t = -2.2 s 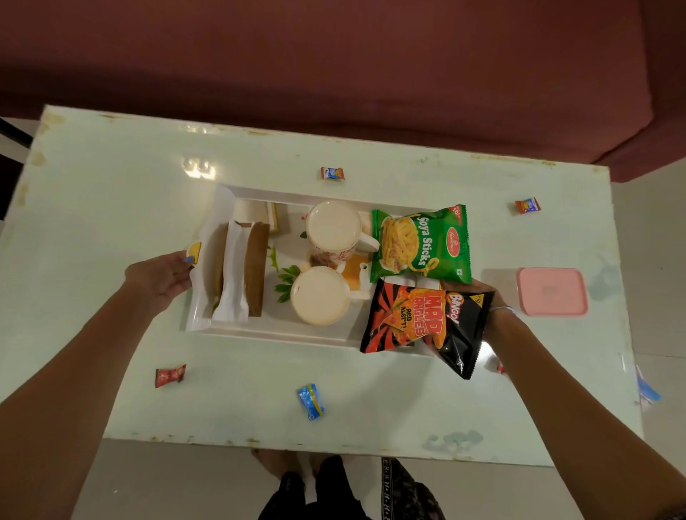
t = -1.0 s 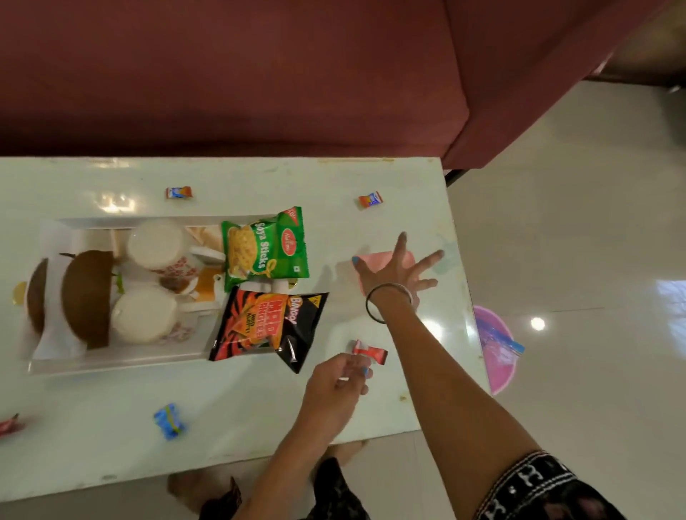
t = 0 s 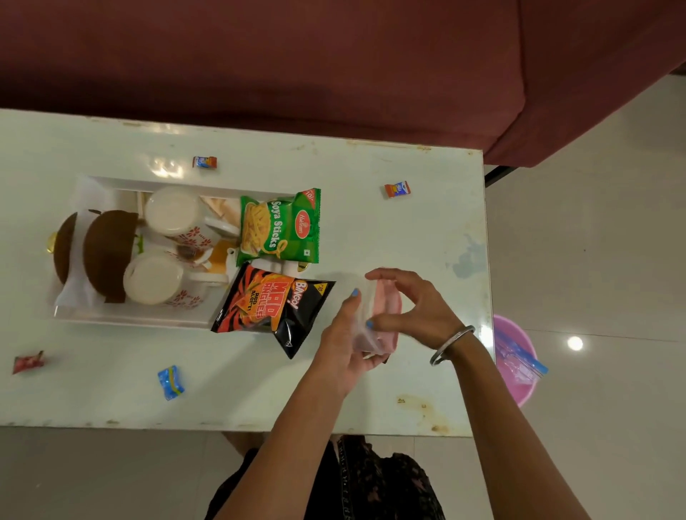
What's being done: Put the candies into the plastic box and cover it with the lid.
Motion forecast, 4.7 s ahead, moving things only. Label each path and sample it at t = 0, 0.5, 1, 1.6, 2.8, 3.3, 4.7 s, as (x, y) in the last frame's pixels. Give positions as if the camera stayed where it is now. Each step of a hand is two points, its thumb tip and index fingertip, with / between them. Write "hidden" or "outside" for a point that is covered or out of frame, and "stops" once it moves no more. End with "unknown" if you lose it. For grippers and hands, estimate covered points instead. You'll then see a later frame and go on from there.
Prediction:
pink plastic lid: (387, 314) (441, 298) (446, 300) stops
clear plastic box: (370, 317) (365, 319) (381, 297) (378, 287) stops
red wrapped candy: (377, 349) (377, 349) (377, 349) (365, 341) (281, 370) (370, 354) (384, 285)
red wrapped candy: (28, 362) (28, 362) (28, 362) (28, 362) (76, 360) (313, 411) (374, 291)
blue wrapped candy: (170, 382) (170, 382) (170, 382) (170, 382) (82, 364) (318, 419) (366, 301)
orange and blue wrapped candy: (398, 189) (398, 189) (398, 189) (398, 189) (398, 189) (398, 189) (396, 220)
left hand: (359, 293)/(372, 309) (345, 302)/(365, 331) (332, 339)/(350, 362) (188, 378)/(150, 387) (71, 374)/(81, 365) (313, 420)/(319, 418) (344, 287)/(350, 269)
right hand: (369, 320)/(367, 275) (414, 292)/(447, 266) (398, 297)/(405, 287) (337, 364)/(350, 345) (262, 379)/(267, 373) (359, 365)/(358, 362) (407, 218)/(395, 215)

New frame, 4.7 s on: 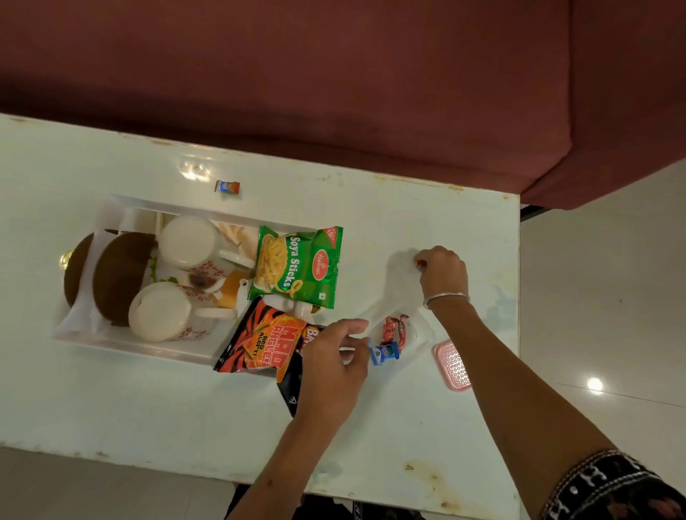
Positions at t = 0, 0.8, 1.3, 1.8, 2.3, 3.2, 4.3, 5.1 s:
pink plastic lid: (457, 366) (457, 366) (457, 366) (457, 366) (468, 351) (431, 371) (378, 389) (377, 386)
clear plastic box: (397, 337) (397, 337) (397, 337) (397, 337) (397, 337) (402, 354) (378, 389) (378, 389)
orange and blue wrapped candy: (421, 263) (372, 345) (372, 345) (372, 345) hidden hidden hidden hidden
orange and blue wrapped candy: (227, 187) (227, 187) (277, 196) (350, 211) hidden hidden hidden hidden
left hand: (360, 341)/(368, 323) (274, 183)/(265, 161) (240, 199)/(239, 177) (353, 218)/(352, 215) (387, 329)/(384, 307) (389, 381)/(383, 360) (358, 419)/(359, 339) (362, 419)/(358, 334)
right hand: (434, 263)/(420, 257) (403, 362)/(409, 327) (401, 359)/(405, 339) (412, 350)/(416, 331) (434, 368)/(475, 338) (404, 409)/(430, 325) (368, 438)/(385, 337) (376, 427)/(394, 335)

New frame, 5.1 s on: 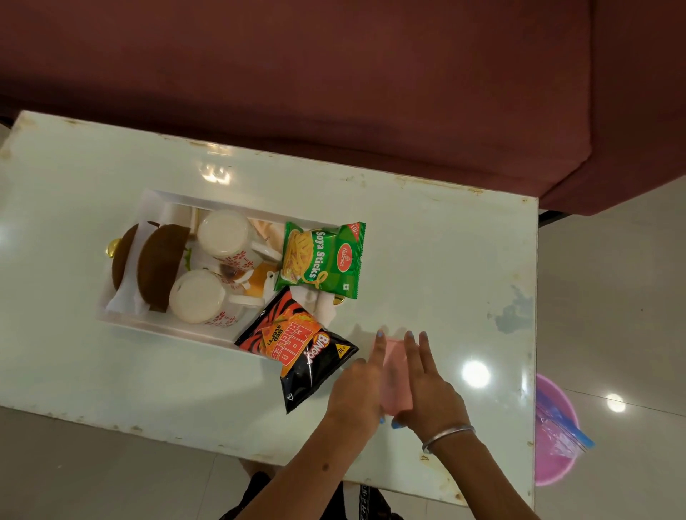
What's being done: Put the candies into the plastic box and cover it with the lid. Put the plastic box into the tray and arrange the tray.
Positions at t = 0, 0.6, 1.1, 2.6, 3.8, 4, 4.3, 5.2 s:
pink plastic lid: (396, 376) (391, 375) (391, 370) (395, 324) (382, 295) stops
clear plastic box: (394, 382) (390, 381) (389, 375) (391, 329) hidden hidden hidden hidden
black and orange Bingo chips packet: (296, 342) (296, 342) (296, 342) (296, 342) (320, 328) (325, 326) (325, 325) (283, 340)
left hand: (380, 407)/(378, 326) (383, 412)/(364, 333) (365, 334)/(370, 368) (341, 419)/(346, 406) (260, 383)/(255, 333) (263, 367)/(264, 325) (267, 372)/(276, 332) (163, 393)/(170, 367)
right hand: (393, 415)/(413, 328) (398, 418)/(414, 331) (435, 346)/(414, 371) (414, 327)/(416, 329) (350, 347)/(349, 330) (354, 344)/(353, 326) (363, 339)/(363, 320) (330, 324)/(334, 303)

